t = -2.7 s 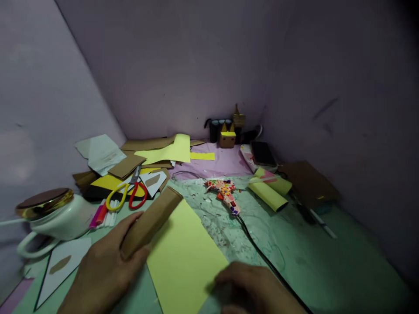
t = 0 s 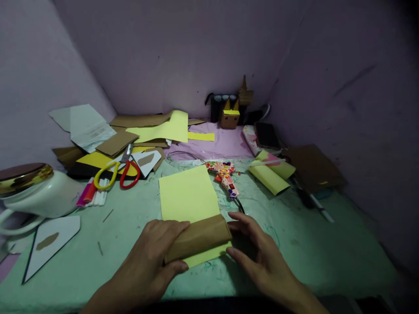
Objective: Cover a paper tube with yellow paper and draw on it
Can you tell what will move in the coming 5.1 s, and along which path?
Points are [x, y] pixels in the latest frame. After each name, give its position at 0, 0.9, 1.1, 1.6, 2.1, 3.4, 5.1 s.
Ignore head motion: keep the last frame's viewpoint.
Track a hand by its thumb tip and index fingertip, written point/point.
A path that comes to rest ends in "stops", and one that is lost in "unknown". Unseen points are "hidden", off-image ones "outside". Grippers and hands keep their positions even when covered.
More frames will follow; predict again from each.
brown cardboard tube: [198, 238] [196, 240] [195, 236] [195, 235] [195, 239] [196, 240] [187, 255]
yellow paper sheet: [191, 205] [189, 208] [187, 204] [186, 202] [185, 204] [187, 208] [187, 216]
left hand: [183, 261]/[190, 225] [154, 270]/[168, 272] [159, 260]/[168, 265] [161, 253]/[158, 238] [165, 261]/[165, 242] [159, 265]/[165, 250] [143, 265]/[159, 236]
right hand: [229, 246]/[228, 215] [229, 243]/[220, 223] [223, 251]/[216, 226] [221, 240]/[217, 223] [221, 242]/[216, 223] [219, 242]/[222, 223] unknown

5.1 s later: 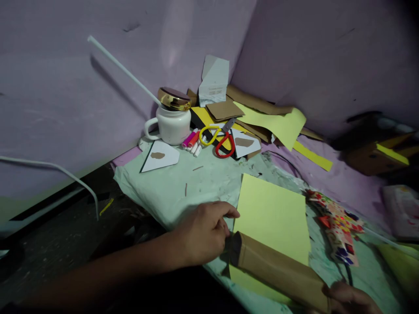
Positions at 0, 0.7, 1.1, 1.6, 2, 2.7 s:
brown cardboard tube: [280, 272] [286, 273] [279, 269] [283, 257] [275, 250] [274, 248]
yellow paper sheet: [273, 227] [273, 227] [273, 222] [278, 216] [284, 215] [280, 216]
left hand: [218, 231]/[238, 219] [221, 278]/[275, 267] [244, 267]/[277, 257] [251, 250]/[279, 240] [256, 252]/[279, 245] [244, 258]/[244, 262]

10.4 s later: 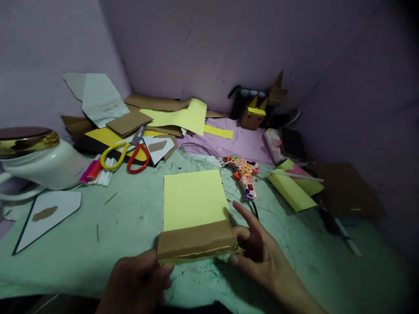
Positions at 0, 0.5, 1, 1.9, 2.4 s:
right hand: [226, 253]/[232, 203] [226, 244]/[232, 203] [227, 240]/[233, 204] [225, 240]/[233, 208] [225, 243]/[230, 210]

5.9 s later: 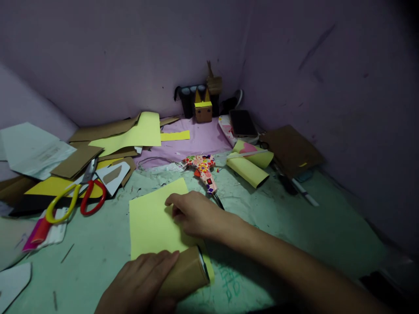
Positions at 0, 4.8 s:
brown cardboard tube: [177, 276] [157, 261]
yellow paper sheet: [159, 229] [168, 236]
left hand: [174, 294]/[180, 259] [180, 209]/[193, 185]
right hand: [181, 216]/[165, 208] [157, 274]/[154, 253]

